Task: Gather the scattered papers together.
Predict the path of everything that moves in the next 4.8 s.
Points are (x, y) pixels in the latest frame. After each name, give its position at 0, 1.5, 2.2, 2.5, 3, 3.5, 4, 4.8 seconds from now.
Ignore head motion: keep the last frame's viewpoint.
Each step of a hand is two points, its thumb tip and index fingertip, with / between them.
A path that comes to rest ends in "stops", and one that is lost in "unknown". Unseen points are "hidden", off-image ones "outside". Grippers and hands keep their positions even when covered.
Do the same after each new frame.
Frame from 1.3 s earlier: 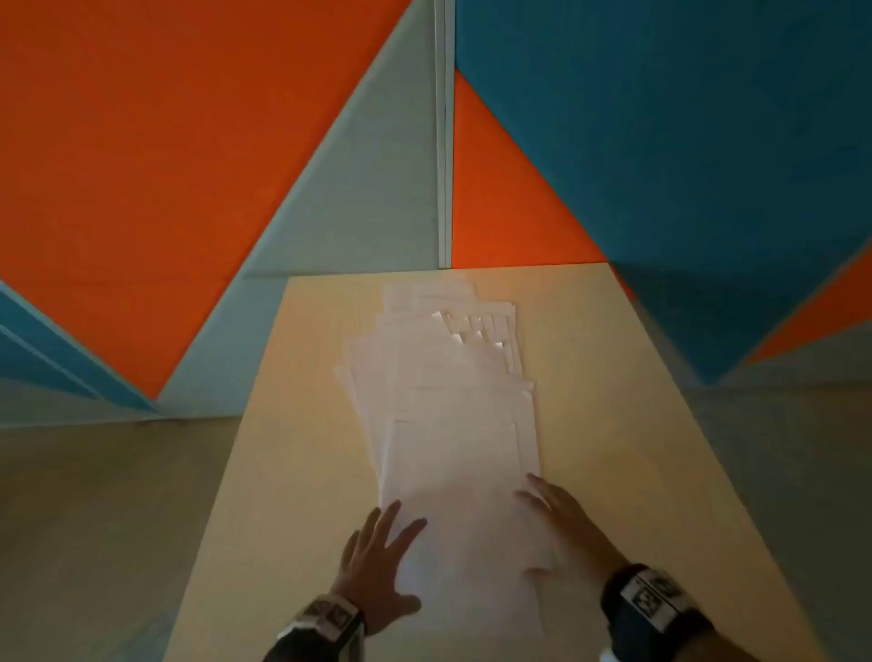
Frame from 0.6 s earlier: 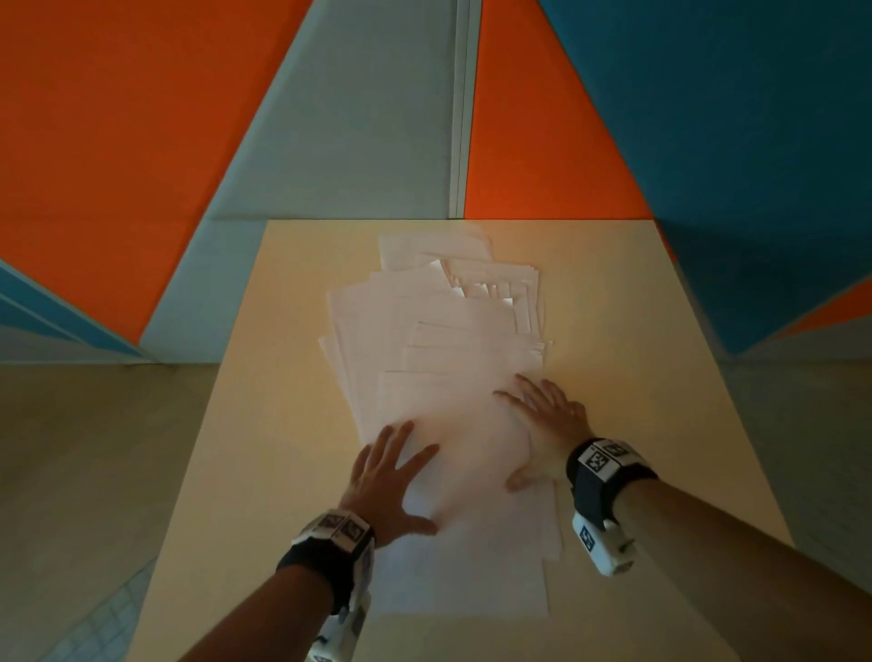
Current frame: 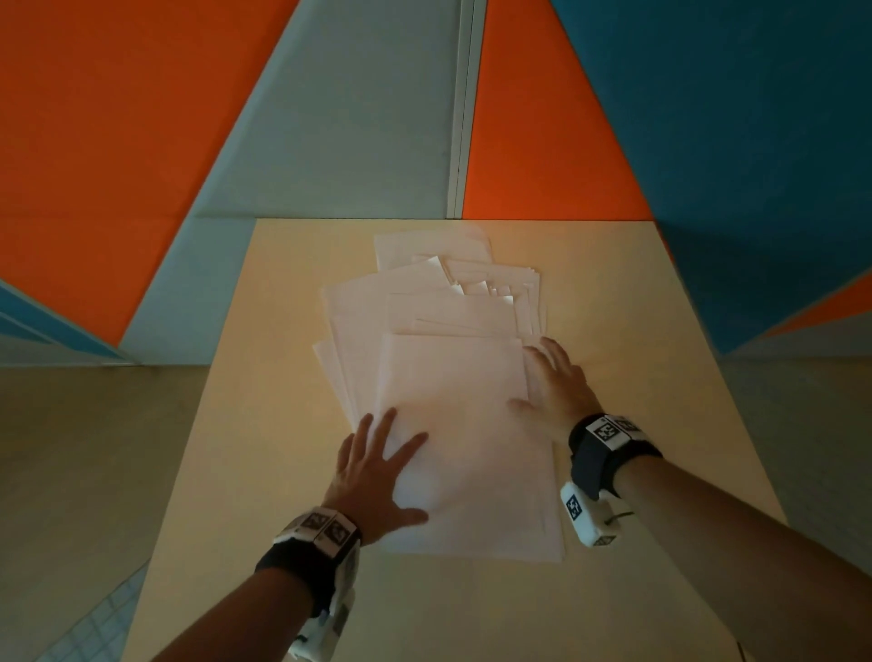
thick stack of white paper: (447, 407) (440, 395) (438, 392) (435, 393) (428, 404) (426, 404) (428, 396) (432, 379)
left hand: (430, 515)/(426, 427) (396, 410)/(379, 360) (416, 450)/(412, 373) (424, 522)/(446, 430) (410, 522)/(432, 442) (408, 529)/(429, 453) (410, 526)/(425, 461) (421, 486)/(426, 431)
right hand: (513, 404)/(528, 349) (476, 341)/(503, 308) (478, 334)/(489, 297) (447, 330)/(452, 304) (437, 317)/(450, 306) (436, 323)/(454, 310) (434, 310)/(447, 282) (445, 293)/(452, 271)

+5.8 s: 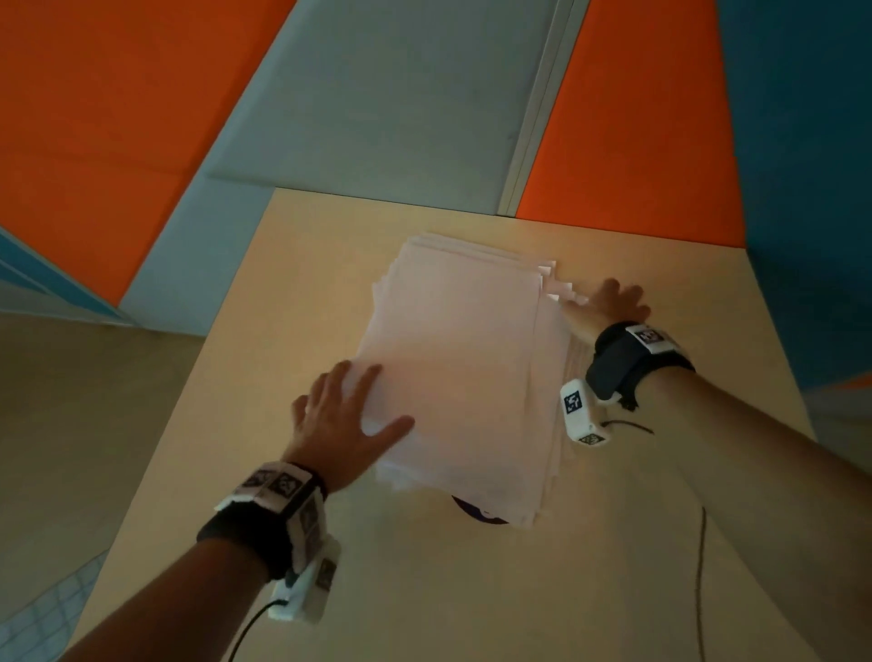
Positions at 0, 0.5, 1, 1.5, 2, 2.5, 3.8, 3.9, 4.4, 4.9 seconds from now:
thick stack of white paper: (461, 374) (462, 380) (448, 392) (442, 466) (450, 463) (421, 441) (435, 454) (437, 458) (437, 465) (442, 427)
left hand: (408, 419)/(383, 359) (410, 420)/(401, 377) (399, 445)/(388, 379) (380, 534)/(373, 462) (382, 525)/(369, 440) (368, 473)/(347, 399) (354, 488)/(320, 428) (360, 497)/(318, 453) (369, 481)/(351, 464) (370, 467)/(373, 439)
right hand: (567, 307)/(603, 292) (530, 344)/(585, 302) (489, 383)/(542, 336) (512, 466)/(560, 394) (537, 448)/(587, 405) (501, 381)/(531, 350) (516, 467)/(547, 440) (510, 473)/(552, 447) (528, 478)/(552, 458) (523, 411)/(551, 385)

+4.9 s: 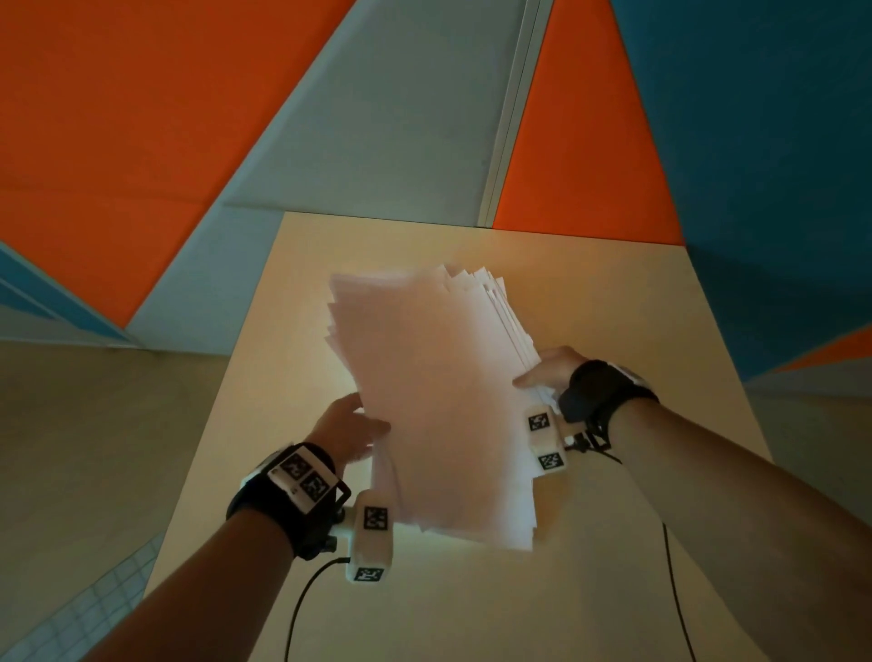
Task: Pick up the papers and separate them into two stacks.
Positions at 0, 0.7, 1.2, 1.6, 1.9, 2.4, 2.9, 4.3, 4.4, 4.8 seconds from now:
thick stack of white paper: (441, 400) (441, 368) (441, 364) (440, 361) (438, 362) (436, 362) (430, 361) (488, 335) (488, 342) (499, 356)
left hand: (386, 431)/(386, 411) (401, 379)/(382, 374) (401, 371)/(381, 367) (399, 364)/(391, 362) (394, 369)/(387, 364) (401, 353)/(368, 356) (385, 370)/(383, 350) (425, 370)/(410, 329) (427, 363)/(412, 316) (434, 351)/(413, 294)
right hand: (507, 383)/(530, 364) (502, 360)/(518, 336) (499, 361)/(516, 338) (499, 361)/(516, 334) (500, 360)/(513, 337) (500, 359)/(513, 337) (497, 367)/(511, 341) (558, 383)/(575, 358) (556, 390)/(570, 352) (558, 394)/(583, 342)

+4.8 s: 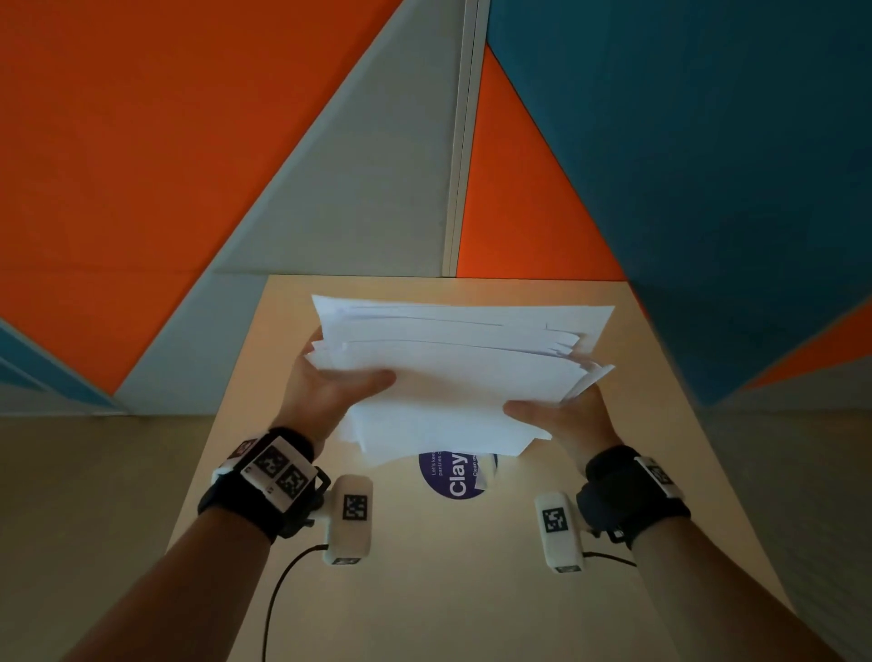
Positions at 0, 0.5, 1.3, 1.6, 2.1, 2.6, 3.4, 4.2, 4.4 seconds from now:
thick stack of white paper: (452, 384) (454, 387) (448, 396) (413, 449) (372, 437) (355, 402) (402, 411) (395, 472) (411, 499)
thin bunch of white paper sheets: hidden (471, 305) (471, 305) (471, 305) (463, 336) (456, 328) (416, 328) stops
left hand: (393, 382)/(376, 337) (417, 395)/(401, 358) (402, 407)/(397, 381) (364, 457)/(357, 401) (330, 446)/(319, 405) (310, 411)/(296, 369) (351, 423)/(330, 377) (328, 466)/(331, 433) (342, 483)/(350, 448)
right hand: (507, 414)/(526, 367) (490, 414)/(500, 378) (492, 393)/(500, 371) (467, 420)/(473, 415) (510, 387)/(543, 383) (496, 392)/(527, 384) (513, 425)/(509, 431) (526, 468)/(520, 465) (514, 455)/(508, 451)

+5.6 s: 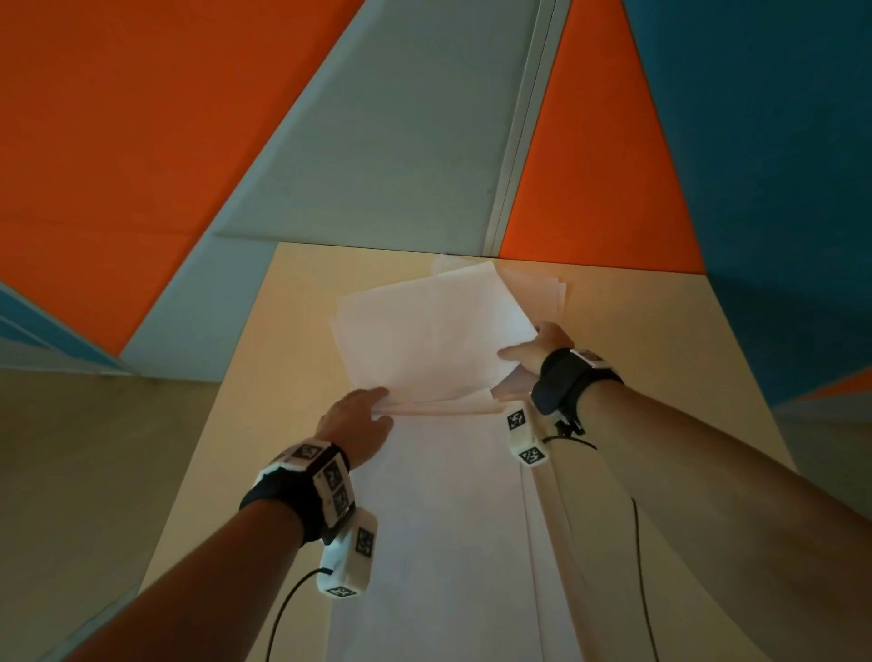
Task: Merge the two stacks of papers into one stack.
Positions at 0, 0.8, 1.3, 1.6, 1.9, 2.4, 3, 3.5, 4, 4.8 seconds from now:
thin bunch of white paper sheets: (433, 334) (512, 349) (490, 365) (499, 358) (494, 360) (496, 342) (444, 331) (467, 506) (476, 623) hidden
single white paper sheet: hidden hidden hidden hidden hidden hidden (527, 351) (527, 351) (527, 351) (493, 347)
left hand: (387, 411)/(388, 386) (406, 437)/(408, 387) (414, 385)/(382, 356) (424, 374)/(401, 377) (425, 364)/(396, 361) (428, 344)/(431, 337) (397, 345)/(405, 308) (376, 480)/(379, 453) (381, 595)/(379, 540) (413, 380)/(388, 375)
right hand: (492, 353)/(524, 340) (592, 336)/(608, 322) (549, 370)/(560, 371) (546, 369)/(560, 374) (538, 368)/(555, 370) (530, 371)/(539, 374) (524, 356)/(538, 346) (526, 451)/(535, 418) (530, 555)/(555, 547) (544, 397)/(545, 402)

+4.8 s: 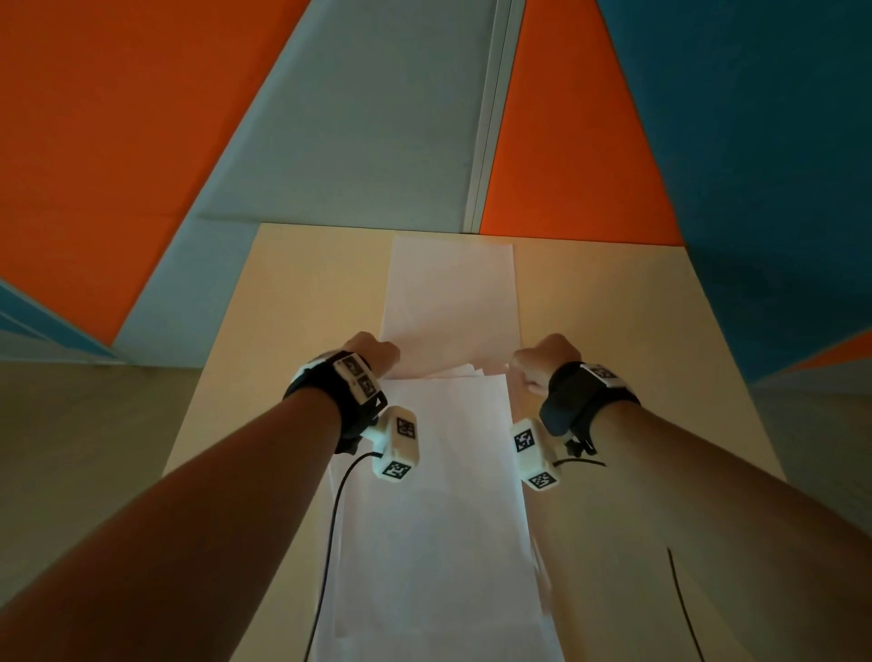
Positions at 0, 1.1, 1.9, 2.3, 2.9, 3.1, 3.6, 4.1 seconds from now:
thick stack of white paper: (433, 516) (433, 516) (433, 516) (437, 533) (440, 519) (441, 514) (439, 508) (437, 506)
single white paper sheet: (451, 306) (455, 287) (384, 522) hidden hidden hidden hidden hidden
left hand: (392, 353)/(369, 349) (411, 308)/(402, 282) (366, 507)/(350, 457) (351, 555)/(317, 533) (378, 522)/(344, 513) (386, 511)/(350, 501) (375, 495)/(342, 483) (379, 514)/(380, 465)
right hand: (519, 365)/(522, 372) (520, 346)/(521, 358) (506, 434)/(517, 395) (525, 537)/(529, 507) (522, 530)/(525, 494) stops

